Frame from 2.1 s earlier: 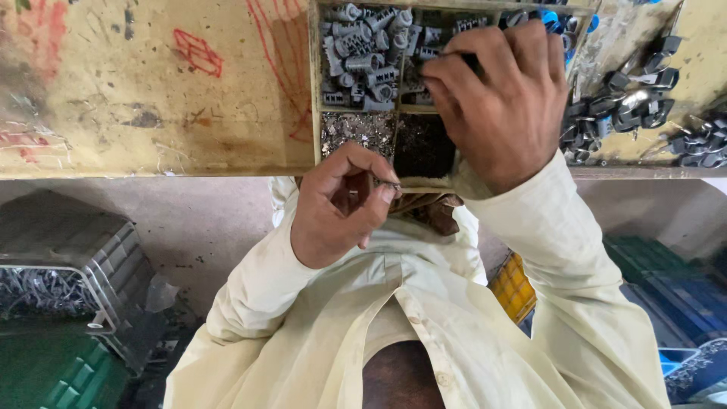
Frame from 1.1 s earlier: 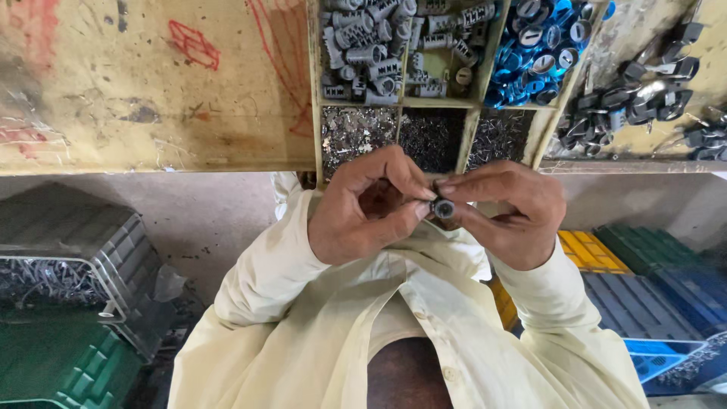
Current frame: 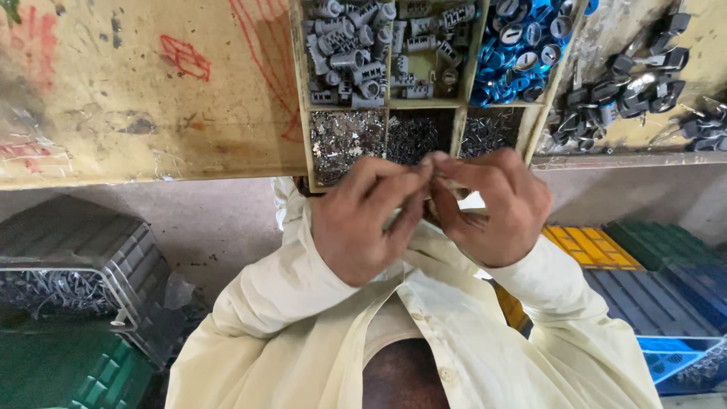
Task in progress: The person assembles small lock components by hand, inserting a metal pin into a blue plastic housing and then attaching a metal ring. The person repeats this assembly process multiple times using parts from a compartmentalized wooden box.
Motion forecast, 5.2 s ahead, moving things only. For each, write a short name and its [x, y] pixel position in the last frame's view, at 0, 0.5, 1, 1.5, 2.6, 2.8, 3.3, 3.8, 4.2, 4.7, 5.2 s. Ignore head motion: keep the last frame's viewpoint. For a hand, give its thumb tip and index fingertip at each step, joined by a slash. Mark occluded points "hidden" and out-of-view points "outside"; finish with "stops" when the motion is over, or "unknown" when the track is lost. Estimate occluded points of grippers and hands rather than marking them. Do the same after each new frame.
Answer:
gray lock cylinder: hidden [419, 188] [454, 183] [431, 187] [433, 204] [461, 220] [420, 205] hidden hidden hidden hidden
blue lock cap: hidden hidden [478, 157] [451, 196] [446, 207] [473, 224] [437, 204] [408, 235] hidden hidden hidden
black-headed keys on a ring: hidden hidden hidden hidden [613, 92] [600, 181] [473, 201] hidden hidden hidden hidden
left hand: [416, 198]/[414, 175] [416, 208]/[426, 181] [443, 197]/[465, 156] [418, 204]/[436, 169] [437, 226]/[451, 192] [457, 236]/[475, 211] [427, 214]/[438, 191] [400, 259]/[406, 215] [356, 170]/[350, 161] [364, 188]/[363, 161] [359, 167]/[357, 159]
right hand: [438, 180]/[446, 171] [465, 142]/[476, 131] [470, 153]/[491, 157] [453, 199]/[464, 183] [626, 120]/[641, 111] [613, 194]/[630, 182] [477, 200]/[493, 186] [434, 238]/[424, 231] [406, 160]/[408, 151] [427, 161]/[429, 155] [424, 175]/[433, 166]

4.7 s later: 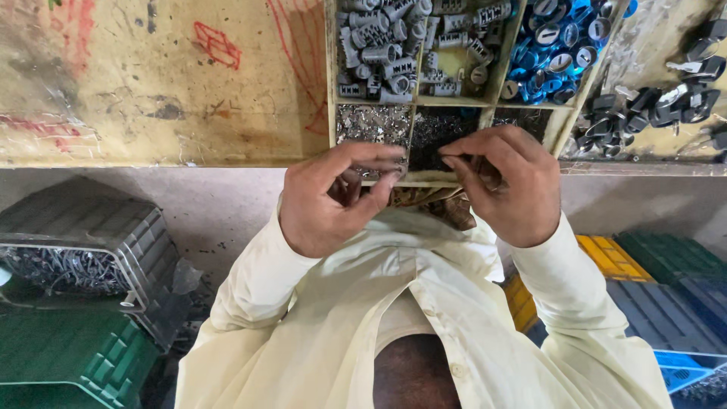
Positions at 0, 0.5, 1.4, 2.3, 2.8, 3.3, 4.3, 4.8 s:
small metal plate: hidden [393, 156] [386, 163] [459, 187] [459, 187] [447, 182] [484, 186] [473, 181]
tiny dark spring: hidden [439, 172] hidden [464, 188] [462, 186] hidden hidden hidden
left hand: [386, 182]/[388, 155] [384, 160]/[382, 153] [373, 166]/[374, 155] [445, 191]/[460, 171] [444, 194]/[454, 179] [441, 194]/[444, 174] [470, 191]/[485, 187] [457, 185]/[468, 180]
right hand: [451, 160]/[454, 153] [445, 174]/[456, 164] [438, 167]/[441, 154] [481, 186]/[474, 184] [472, 191]/[469, 184] [473, 170]/[502, 165] [485, 196]/[511, 201] [471, 191]/[498, 193]

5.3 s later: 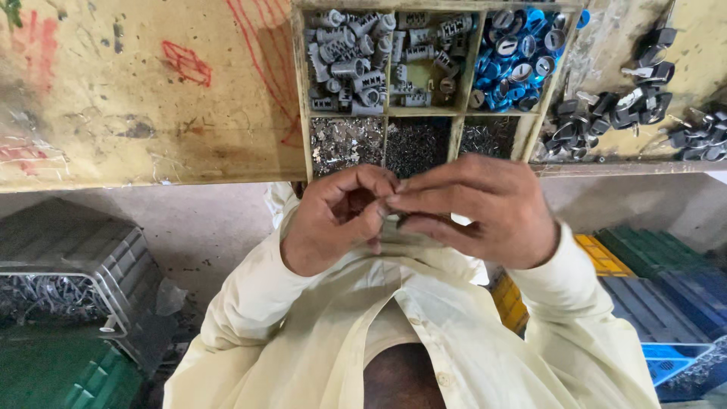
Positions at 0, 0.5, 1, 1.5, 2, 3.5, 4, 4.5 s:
gray lock cylinder: hidden [437, 107] [437, 207] [435, 215] [433, 223] [435, 194] [432, 203] [428, 212]
blue lock cap: hidden hidden hidden hidden hidden [441, 196] [453, 246] [441, 214]
small metal plate: [418, 187] [384, 189] [427, 201] hidden hidden hidden hidden hidden
left hand: [383, 209]/[390, 195] [376, 201]/[371, 186] [420, 218]/[408, 206] [419, 203]/[401, 191] [429, 233]/[447, 203] [428, 204]/[439, 174] [443, 267]/[461, 234] [433, 225]/[448, 201]
right hand: [413, 207]/[408, 192] [448, 135]/[444, 108] [444, 205]/[452, 189] [439, 197]/[438, 188] [438, 221]/[457, 224] [460, 203]/[464, 190] [494, 229]/[492, 215] [588, 173]/[596, 165]

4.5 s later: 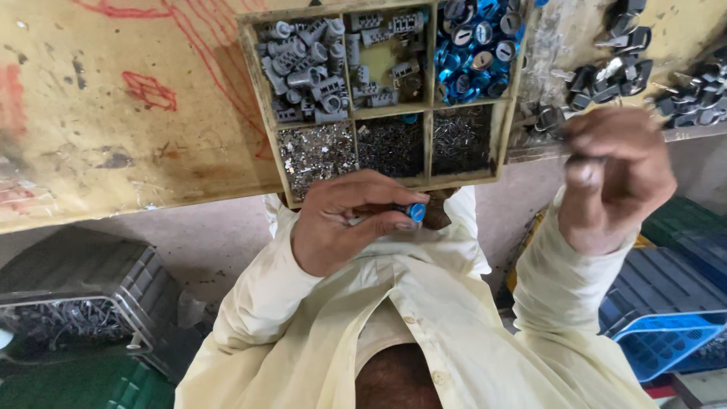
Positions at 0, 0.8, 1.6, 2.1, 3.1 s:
gray lock cylinder: [403, 210] hidden [531, 62] stops
blue lock cap: [417, 211] hidden [537, 73] stops
black-headed keys on a ring: [574, 145] [418, 210] [549, 89] stops
small metal plate: hidden hidden hidden [348, 174] [408, 181]
tiny dark spring: hidden hidden hidden [388, 159] [417, 178]
left hand: [405, 225]/[415, 199] [397, 220]/[411, 206] [331, 179]/[327, 169] [341, 185]/[334, 174] [396, 190]/[402, 174]
right hand: [561, 152]/[567, 143] [426, 220]/[425, 199] [387, 168]/[381, 157] [396, 163]/[397, 155] [428, 175]/[422, 176]

